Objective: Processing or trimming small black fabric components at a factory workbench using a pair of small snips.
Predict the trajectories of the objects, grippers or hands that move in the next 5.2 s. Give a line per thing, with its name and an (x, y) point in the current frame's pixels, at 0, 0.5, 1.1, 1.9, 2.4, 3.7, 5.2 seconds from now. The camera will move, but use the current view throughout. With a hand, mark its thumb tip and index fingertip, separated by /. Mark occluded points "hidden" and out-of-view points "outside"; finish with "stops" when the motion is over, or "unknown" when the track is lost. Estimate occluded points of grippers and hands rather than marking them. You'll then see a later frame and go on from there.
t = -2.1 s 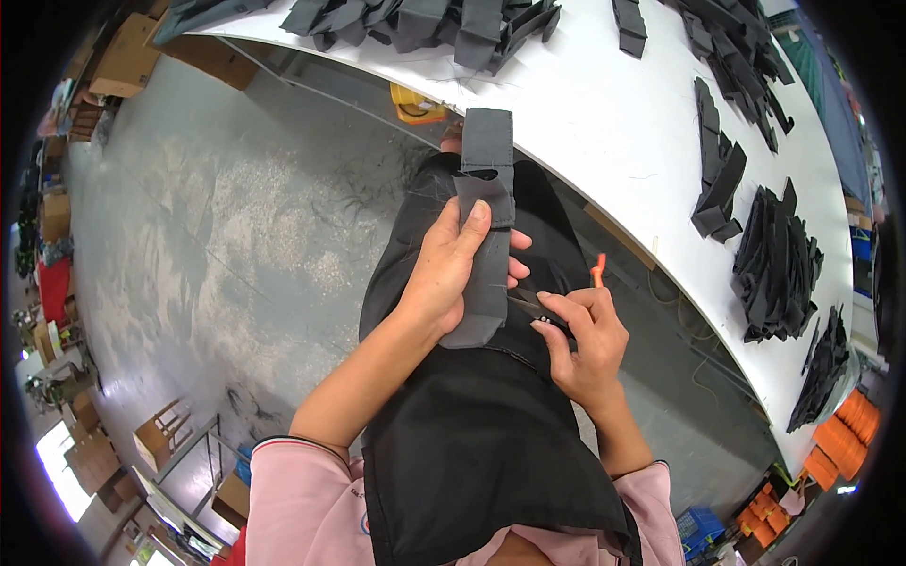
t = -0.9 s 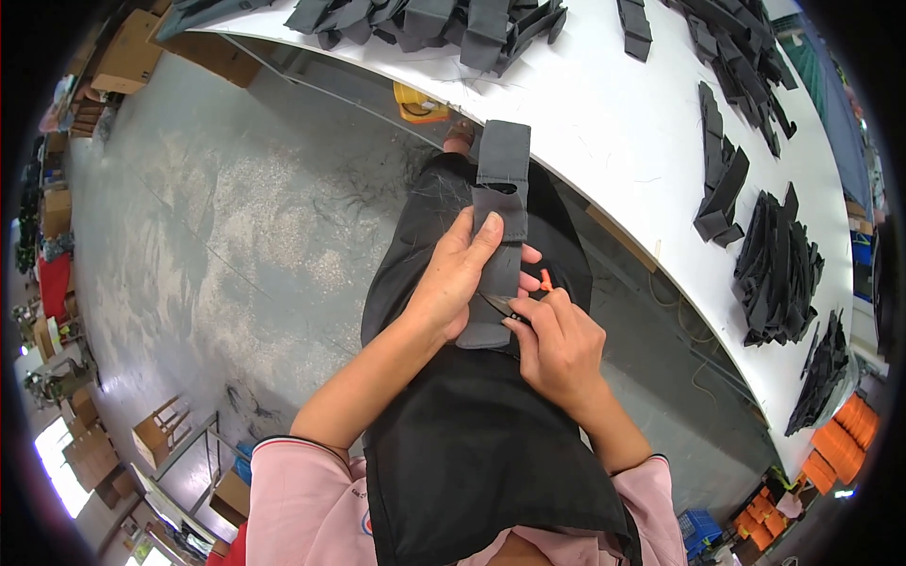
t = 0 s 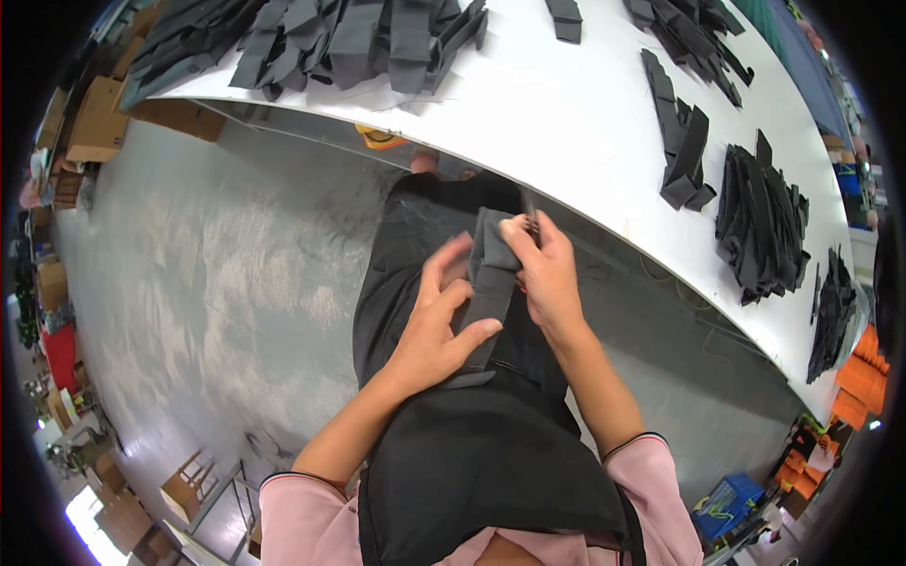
small black thread snips with orange cord: (531, 221) (518, 304) (528, 299) (482, 288) (533, 262) (485, 330) (529, 262)
dark gray fabric strap: (490, 287) (451, 304) (459, 306) (453, 300) (485, 271) (473, 241) (469, 241)
left hand: (501, 324)/(480, 305) (461, 287)/(467, 263) (469, 294)/(475, 271) (462, 299)/(466, 255) (484, 235)/(498, 234) (465, 199)/(473, 209) (476, 257)/(480, 256)
right hand: (518, 215)/(520, 231) (510, 311)/(517, 288) (516, 303)/(523, 285) (484, 295)/(487, 275) (521, 271)/(526, 252) (491, 325)/(488, 309) (526, 274)/(538, 249)

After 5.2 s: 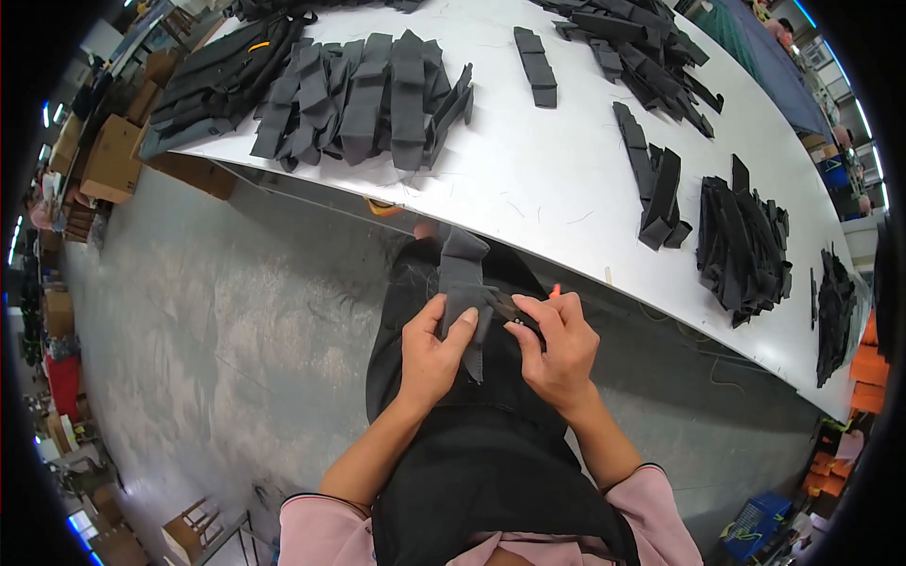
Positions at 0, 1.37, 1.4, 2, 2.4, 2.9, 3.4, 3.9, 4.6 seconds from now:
small black thread snips with orange cord: (515, 311) (510, 319) (511, 320) (524, 331) (520, 348) (518, 346) (530, 348) (529, 334) (516, 349)
dark gray fabric strap: (464, 297) (480, 325) (480, 325) (490, 346) (482, 334) (481, 338) (488, 340) (487, 342) (482, 345)
left hand: (471, 311)/(474, 309) (484, 344)/(478, 335) (484, 346)/(479, 337) (491, 370)/(485, 359) (490, 353)/(483, 343) (488, 353)/(481, 346) (495, 358)/(484, 351) (492, 353)/(481, 350) (478, 331)/(475, 358)
right hand: (514, 322)/(522, 299) (520, 329)/(516, 306) (522, 331)/(517, 308) (536, 332)/(517, 325) (519, 358)/(522, 331) (517, 355)/(521, 330) (526, 357)/(529, 335) (528, 343)/(529, 324) (495, 352)/(500, 322)

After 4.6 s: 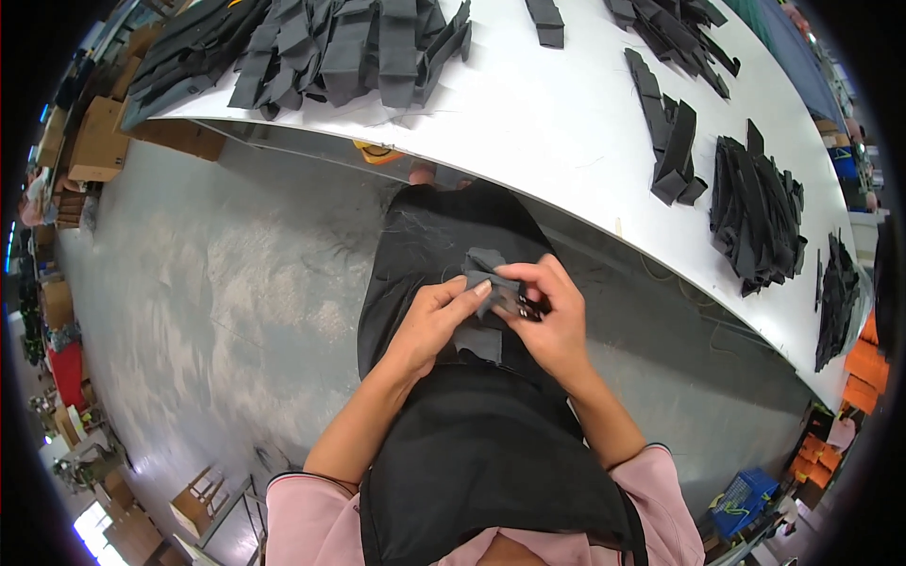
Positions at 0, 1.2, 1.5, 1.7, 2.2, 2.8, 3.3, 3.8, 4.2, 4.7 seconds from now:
small black thread snips with orange cord: (521, 306) (541, 307) (522, 314) (514, 314) (501, 319) (506, 323) (509, 312) (539, 273) (637, 220) (688, 162)
dark gray fabric strap: (483, 300) (467, 296) (468, 296) (468, 295) (473, 295) (478, 297) (477, 290) (468, 282) (398, 44) (398, 44)
left hand: (479, 284)/(475, 314) (457, 263)/(445, 298) (456, 261)/(443, 296) (457, 261)/(442, 296) (461, 259)/(439, 297) (464, 263)/(444, 297) (462, 258)/(444, 294) (455, 249)/(473, 255) (383, 16)/(382, 42) (480, 96)/(484, 66)
right hand: (497, 308)/(503, 275) (532, 322)/(535, 299) (513, 325)/(520, 303) (511, 324)/(518, 301) (502, 326)/(507, 305) (496, 331)/(513, 312) (501, 325)/(520, 310) (533, 283)/(543, 272) (619, 209)/(607, 204) (672, 159)/(696, 160)

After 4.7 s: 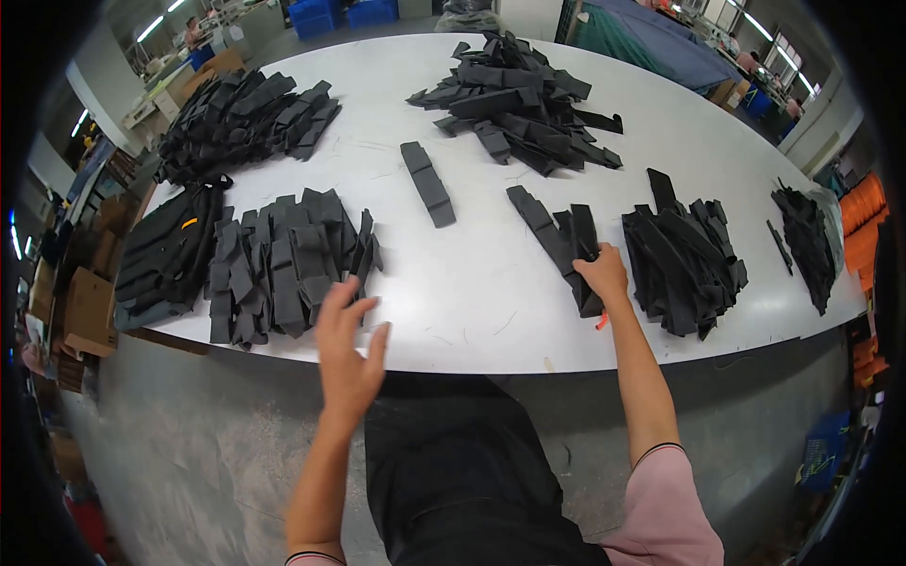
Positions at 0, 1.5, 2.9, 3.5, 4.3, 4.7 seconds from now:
small black thread snips with orange cord: (593, 256) (483, 396) (459, 454) (460, 450) (455, 450) (453, 473)
dark gray fabric strap with black band: (585, 255) (452, 425) (432, 467) (428, 471) (434, 481) (432, 495)
left hand: (381, 327)/(374, 303) (435, 426)/(438, 413) (405, 426)/(427, 443) (406, 428)/(430, 445) (419, 435)/(442, 454) (426, 443)/(447, 464)
right hand: (576, 264)/(600, 248) (479, 407)/(462, 386) (465, 456)/(453, 442) (464, 453)/(455, 442) (457, 461)/(449, 449) (470, 465)/(451, 463)

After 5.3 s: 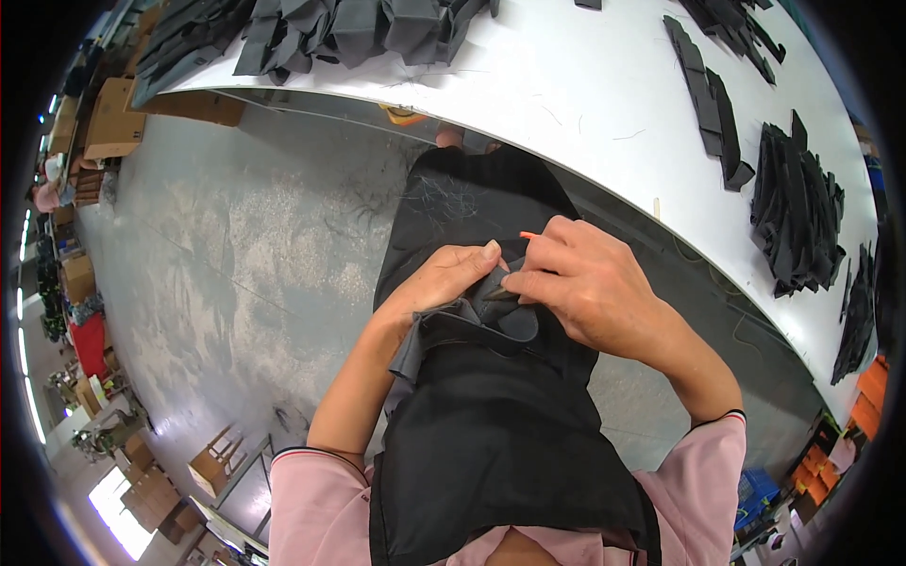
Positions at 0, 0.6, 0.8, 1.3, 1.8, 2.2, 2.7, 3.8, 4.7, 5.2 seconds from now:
small black thread snips with orange cord: (514, 293) (519, 294) (513, 292) (536, 273) (582, 240) (531, 280) (534, 321) (525, 297) (548, 264) (533, 285)
dark gray fabric strap with black band: (471, 314) (471, 313) (469, 312) (474, 308) (485, 302) (484, 294) (499, 286) (478, 318) (508, 229) (495, 221)
left hand: (499, 240)/(504, 283) (496, 241)/(503, 282) (495, 242)/(500, 281) (490, 244)/(495, 281) (491, 236)/(501, 276) (490, 232)/(496, 264) (490, 234)/(496, 252) (506, 259)/(508, 288) (510, 289)/(498, 236) (500, 269)/(469, 218)
right hand: (543, 287)/(531, 285) (534, 303)/(527, 284) (532, 301)/(520, 283) (540, 290)/(537, 267) (535, 248)/(547, 248) (531, 292)/(540, 273) (544, 307)/(529, 295) (542, 307)/(533, 290) (540, 277)/(542, 239) (541, 304)/(543, 270)

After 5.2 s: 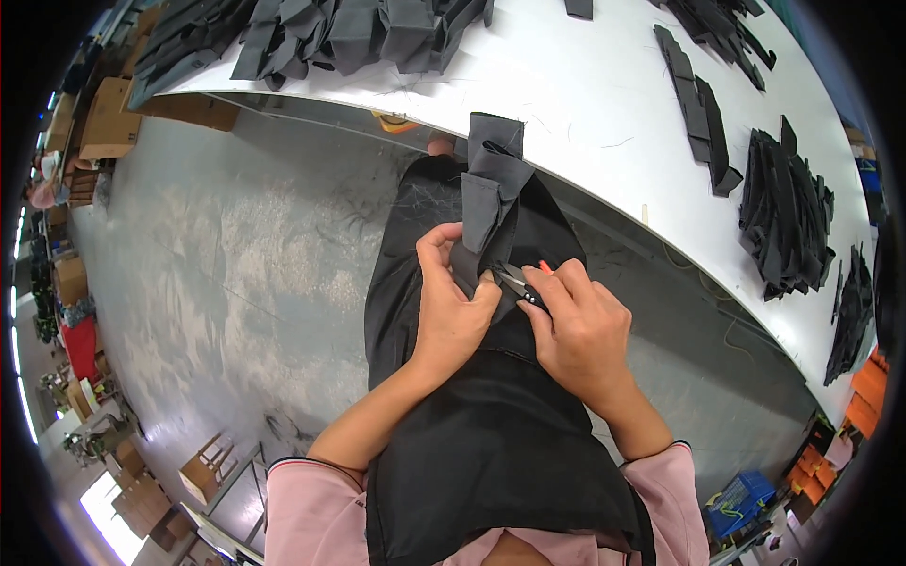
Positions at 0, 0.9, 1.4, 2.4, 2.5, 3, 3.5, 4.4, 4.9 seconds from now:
small black thread snips with orange cord: (522, 289) (513, 247) (502, 311) (516, 300) (516, 290) (509, 278) (498, 306) (537, 299) (542, 288)
dark gray fabric strap with black band: (484, 226) (471, 212) (471, 220) (473, 225) (474, 227) (478, 225) (480, 229) (476, 237) (477, 241)
left hand: (490, 274)/(459, 224) (461, 230)/(482, 215) (443, 213)/(480, 204) (453, 229)/(472, 213) (454, 232)/(474, 216) (459, 236)/(476, 220) (463, 240)/(478, 220) (453, 237)/(469, 222) (453, 240)/(473, 226)
right hand: (530, 307)/(532, 273) (504, 271)/(516, 244) (498, 319)/(505, 294) (509, 307)/(514, 284) (514, 298)/(522, 274) (508, 285)/(513, 263) (503, 314)/(500, 292) (530, 307)/(541, 285) (541, 295)/(552, 276)

